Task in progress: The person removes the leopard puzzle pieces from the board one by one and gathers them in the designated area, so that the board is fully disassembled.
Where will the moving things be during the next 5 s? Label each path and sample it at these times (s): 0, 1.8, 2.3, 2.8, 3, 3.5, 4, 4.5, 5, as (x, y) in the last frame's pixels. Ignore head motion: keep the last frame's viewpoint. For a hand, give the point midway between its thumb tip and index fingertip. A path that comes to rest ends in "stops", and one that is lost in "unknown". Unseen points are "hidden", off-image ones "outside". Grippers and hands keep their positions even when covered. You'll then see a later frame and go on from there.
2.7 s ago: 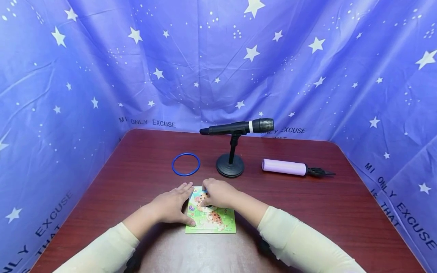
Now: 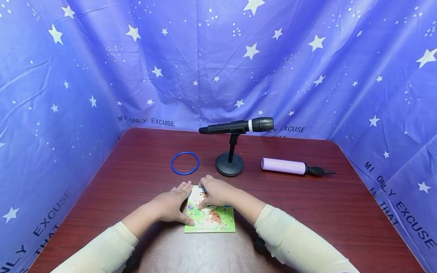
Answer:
puzzle corner piece with leopard ear: (201, 194) (244, 193) stops
right hand: (201, 199) (249, 188) (248, 188) (240, 183) (224, 184) (207, 200) (207, 199) (211, 191) (212, 189)

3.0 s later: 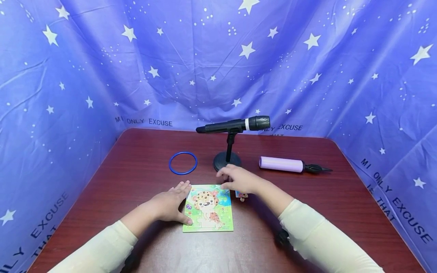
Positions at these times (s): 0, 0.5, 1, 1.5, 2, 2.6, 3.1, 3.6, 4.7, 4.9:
puzzle piece with spotted leopard forehead: (208, 193) (208, 193) (209, 193) (208, 192) (208, 192) (207, 193) (208, 193) (214, 187) (258, 191) (258, 191)
right hand: (221, 184) (205, 200) (205, 198) (208, 191) (210, 188) (209, 191) (213, 191) (220, 184) (265, 188) (265, 189)

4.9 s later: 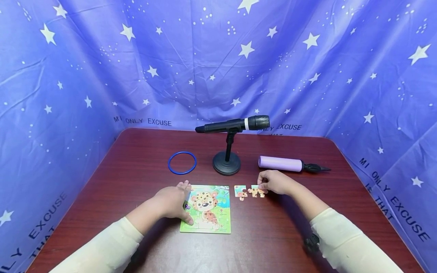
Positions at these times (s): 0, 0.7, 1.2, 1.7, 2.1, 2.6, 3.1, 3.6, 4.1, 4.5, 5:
blue-green puzzle corner piece: (221, 194) (221, 194) (221, 194) (221, 195) (221, 194) (221, 194) (220, 193) (244, 186) (271, 188) (277, 193) (274, 193)
right hand: (264, 189) (245, 183) (218, 204) (218, 202) (219, 203) (221, 203) (221, 191) (246, 180) (274, 183) (279, 188) (276, 187)

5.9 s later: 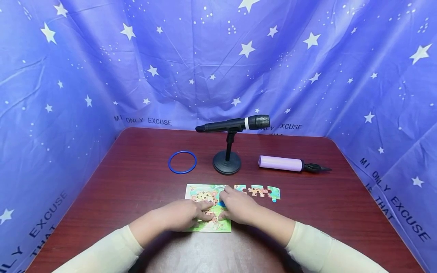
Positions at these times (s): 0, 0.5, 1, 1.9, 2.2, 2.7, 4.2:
green and blue puzzle edge piece: (221, 209) (221, 208) (225, 202) (274, 209) stops
right hand: (223, 213) (223, 211) (231, 197) (281, 204) (282, 205) (280, 202) (214, 212)

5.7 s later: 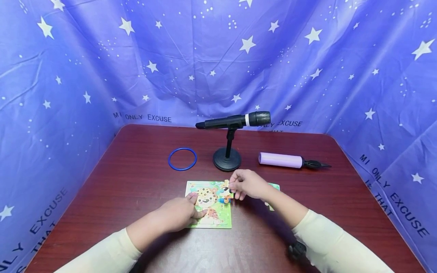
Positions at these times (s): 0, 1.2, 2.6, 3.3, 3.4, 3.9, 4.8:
puzzle piece with leopard face: (227, 193) (261, 203) stops
green puzzle edge piece with flower: hidden hidden hidden (196, 204) (196, 204) (197, 202) (238, 195)
left hand: (204, 222) (204, 221) (204, 220) (195, 206) stops
right hand: (233, 187) (268, 200) (208, 206) (206, 206) (206, 205) (205, 204) (248, 196)

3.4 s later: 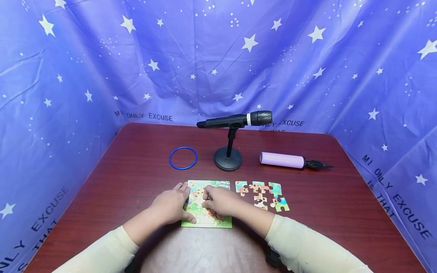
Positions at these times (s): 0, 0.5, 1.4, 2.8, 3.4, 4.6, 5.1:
green puzzle edge piece with flower: (197, 203) (197, 201) (239, 195) (243, 200) hidden hidden (243, 201)
green puzzle corner piece: (224, 221) (224, 221) (224, 221) (224, 221) (222, 217) (234, 210) (264, 214)
right hand: (206, 205) (205, 204) (249, 196) (244, 199) (225, 215) (239, 204) (269, 208)

